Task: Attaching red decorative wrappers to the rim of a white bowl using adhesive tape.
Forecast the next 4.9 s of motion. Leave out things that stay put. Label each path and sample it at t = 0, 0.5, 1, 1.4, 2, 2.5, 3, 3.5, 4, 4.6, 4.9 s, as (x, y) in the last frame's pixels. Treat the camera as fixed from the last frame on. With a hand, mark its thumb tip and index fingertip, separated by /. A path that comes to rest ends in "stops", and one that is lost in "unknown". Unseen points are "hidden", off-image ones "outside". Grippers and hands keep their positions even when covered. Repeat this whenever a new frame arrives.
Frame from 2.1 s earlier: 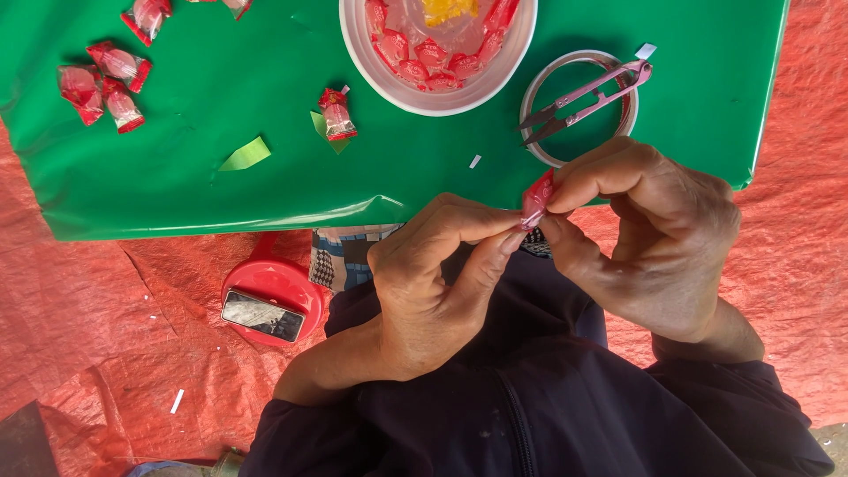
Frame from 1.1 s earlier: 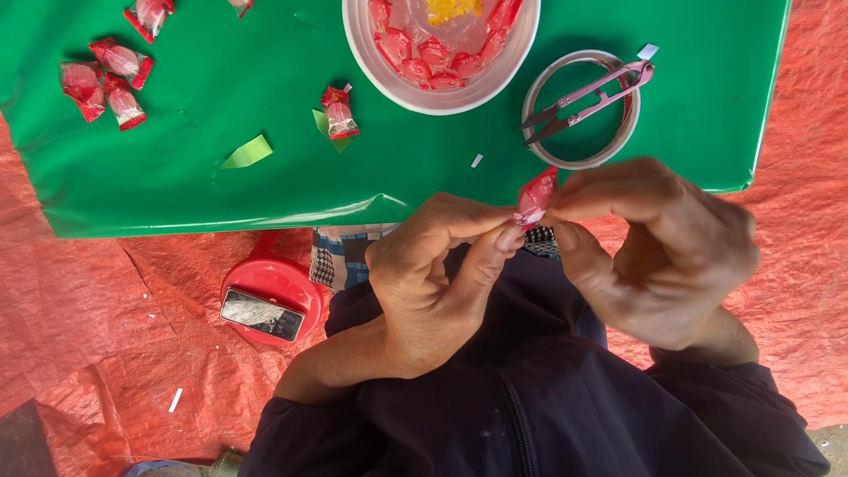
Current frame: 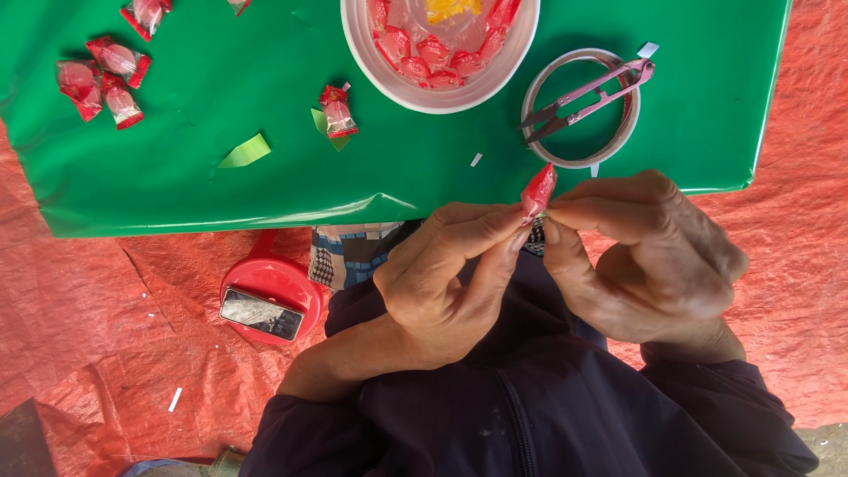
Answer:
red wrapped candy: (537, 192) (543, 192) (533, 191) (544, 252) (532, 41) outside outside outside outside outside outside
left hand: (525, 225)/(519, 215) (529, 226)/(527, 215) (505, 221)/(505, 200) (520, 243)/(531, 244) (483, 160)/(482, 121) (445, 124)/(476, 86) (446, 114)/(479, 71) (451, 114)/(479, 70) (454, 114)/(472, 67) (462, 118)/(476, 73) (426, 96)/(413, 64)
right hand: (550, 195)/(560, 211) (554, 198)/(560, 207) (600, 202)/(597, 222) (593, 280)/(607, 235) (563, 34)/(580, 25) outside outside/(463, 7) outside/(464, 18) outside/(469, 18) outside outside

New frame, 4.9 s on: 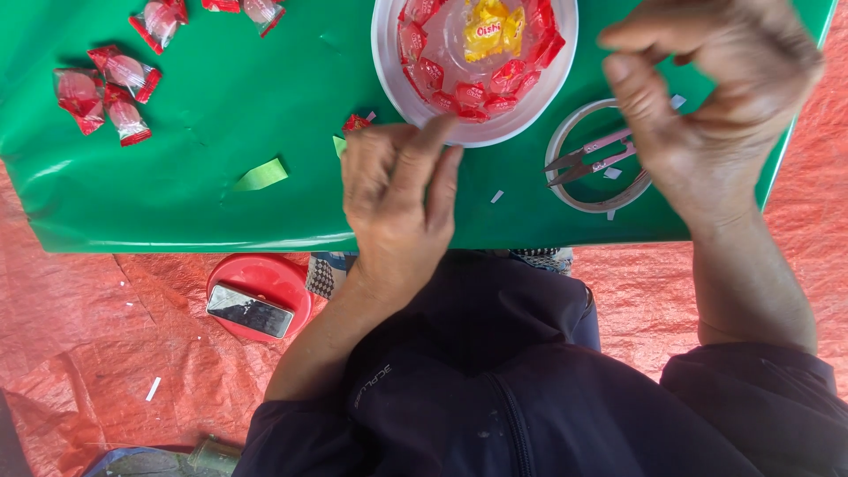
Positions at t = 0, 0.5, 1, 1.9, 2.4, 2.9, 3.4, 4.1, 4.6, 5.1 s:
white bowl decorated with red candies: (474, 48) (474, 48) (474, 48) (473, 47) (467, 64) (479, 77) stops
red wrapped candy: (262, 11) (262, 11) (262, 11) (262, 11) (262, 11) (262, 11) (262, 11) (195, 15) (460, 238) (506, 236)
left hand: (458, 141)/(452, 115) (471, 81)/(463, 58) (462, 78)/(457, 65) (371, 87)/(400, 75) (395, 147)/(422, 133) (427, 187)/(459, 165) (305, 145)/(326, 128) (197, 27)/(184, 18) (435, 246)/(432, 230) (480, 247)/(482, 235)
right hand: (616, 30)/(621, 54) (525, 53)/(528, 44) (523, 64)/(536, 44) (574, 84)/(576, 82) (578, 48)/(578, 38) (598, 67)/(606, 62) (652, 90)/(661, 82) (653, 119)/(661, 110) (565, 235)/(565, 207) (524, 227)/(535, 216)

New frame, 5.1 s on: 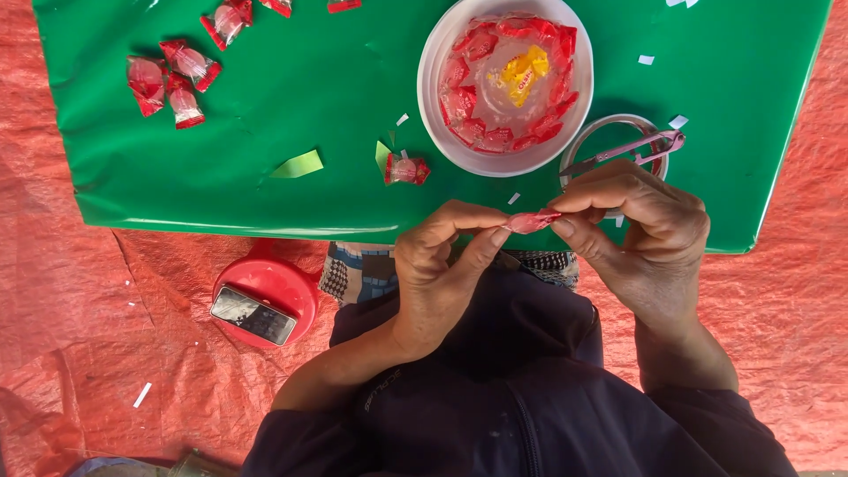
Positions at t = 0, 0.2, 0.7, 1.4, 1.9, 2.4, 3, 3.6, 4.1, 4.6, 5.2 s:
red wrapped candy: (529, 221) (531, 213) (543, 110) (526, 115) (518, 117) stops
left hand: (504, 230)/(507, 219) (508, 219)/(514, 210) (488, 136)/(497, 117) (455, 141)/(499, 122) (456, 140)/(495, 125) (464, 133)/(492, 123) (490, 132)/(494, 126) (501, 137)/(494, 125) (509, 119)/(495, 98) (517, 113)/(508, 102) (513, 117)/(502, 104)
right hand: (546, 214)/(556, 204) (548, 203)/(563, 199) (552, 85)/(571, 86) (526, 88)/(537, 91) (524, 81)/(534, 91) (528, 73)/(534, 86) (529, 71)/(531, 87) (515, 79)/(556, 85) (584, 92)/(602, 98) (533, 117)/(543, 105) (548, 108)/(569, 87)

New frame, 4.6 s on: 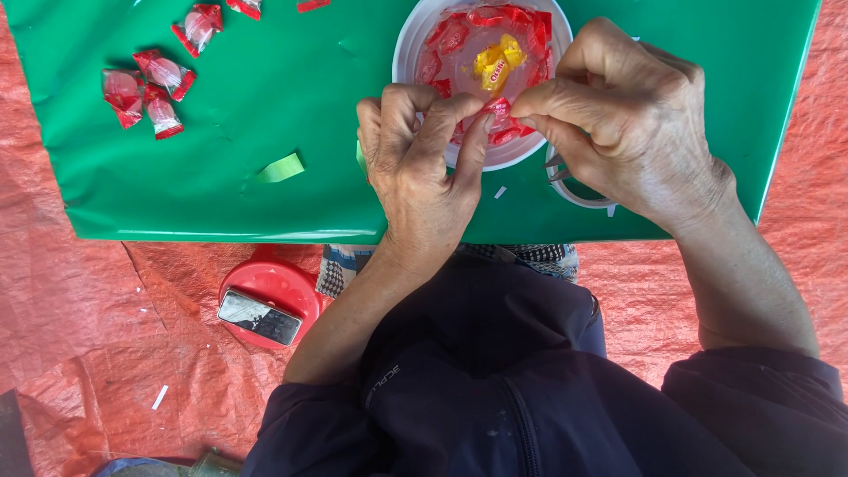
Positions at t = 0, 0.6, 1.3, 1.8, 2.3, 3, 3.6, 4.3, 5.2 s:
left hand: (490, 107)/(479, 97) (486, 111)/(473, 98) (487, 107)/(473, 97) (488, 108)/(471, 98) (484, 109)/(469, 97) (482, 107)/(469, 96) (482, 107)/(470, 95) (478, 106)/(464, 102) (489, 146)/(523, 111)
right hand: (507, 110)/(516, 97) (522, 100)/(541, 77) (530, 108)/(540, 99) (542, 68)/(533, 95) (571, 66)/(557, 96) (526, 108)/(553, 81) (512, 91)/(524, 102) (505, 83)/(518, 81) (517, 69)/(515, 82)

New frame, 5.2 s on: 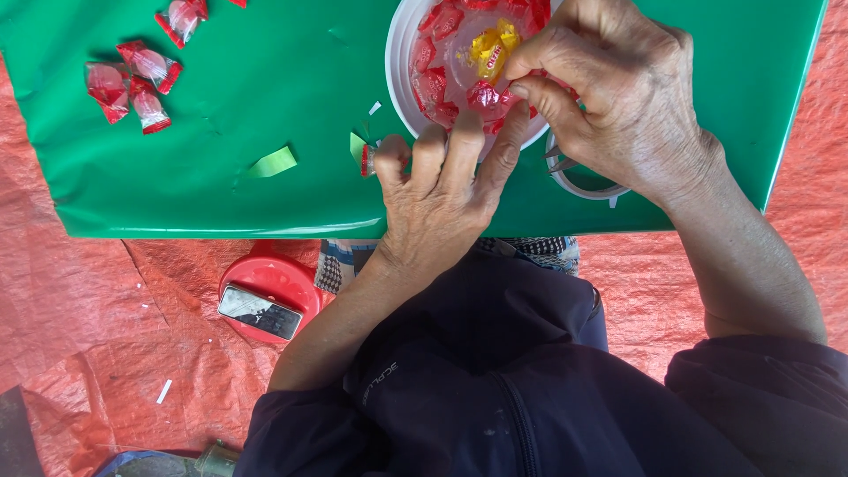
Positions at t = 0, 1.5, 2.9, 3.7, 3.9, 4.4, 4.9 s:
white bowl decorated with red candies: (477, 65) (477, 65) (477, 65) (477, 65) (477, 65) (453, 51) (452, 47)
left hand: (486, 137)/(521, 100) (498, 125)/(513, 96) (495, 125)/(503, 94) (521, 131)/(429, 35) (523, 137)/(393, 6) (529, 119)/outside (514, 110)/outside
right hand: (515, 56)/(512, 70) (544, 73)/(562, 66) (530, 80)/(545, 75) (523, 93)/(554, 61) (517, 97)/outside (509, 105)/outside (505, 96)/(515, 5)

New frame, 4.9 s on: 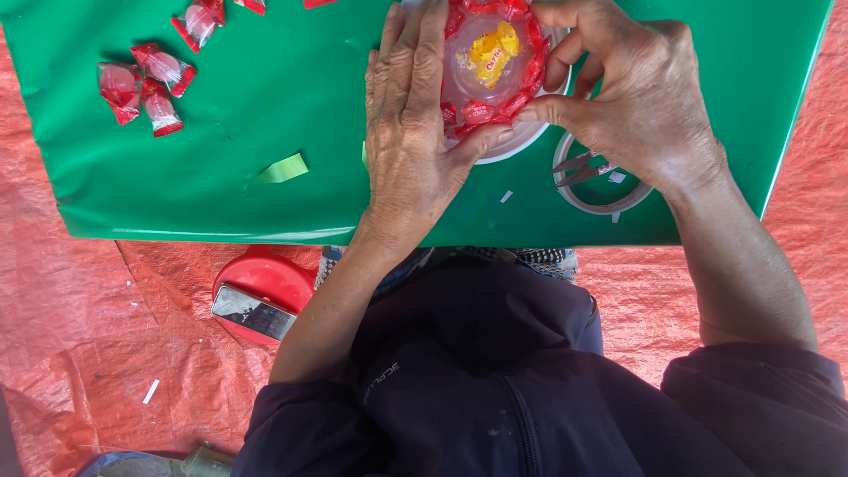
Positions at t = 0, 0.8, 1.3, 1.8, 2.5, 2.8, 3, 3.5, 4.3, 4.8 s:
left hand: (524, 125)/(434, 16) (529, 129)/(435, 15) (526, 125)/(434, 18) (526, 123)/(435, 21) (523, 131)/(442, 20) (512, 133)/(425, 12) (507, 131)/(434, 19) (504, 133)/(430, 11) (402, 120)/(326, 17) (241, 141)/(197, 102)
right hand: (517, 111)/(532, 25) (520, 121)/(539, 21) (510, 119)/(540, 22) (507, 121)/(539, 24) (518, 125)/(535, 23) (516, 128)/(536, 24) (518, 130)/(537, 25) (572, 81)/(582, 7) (702, 117)/(740, 40) (747, 119)/(721, 128)

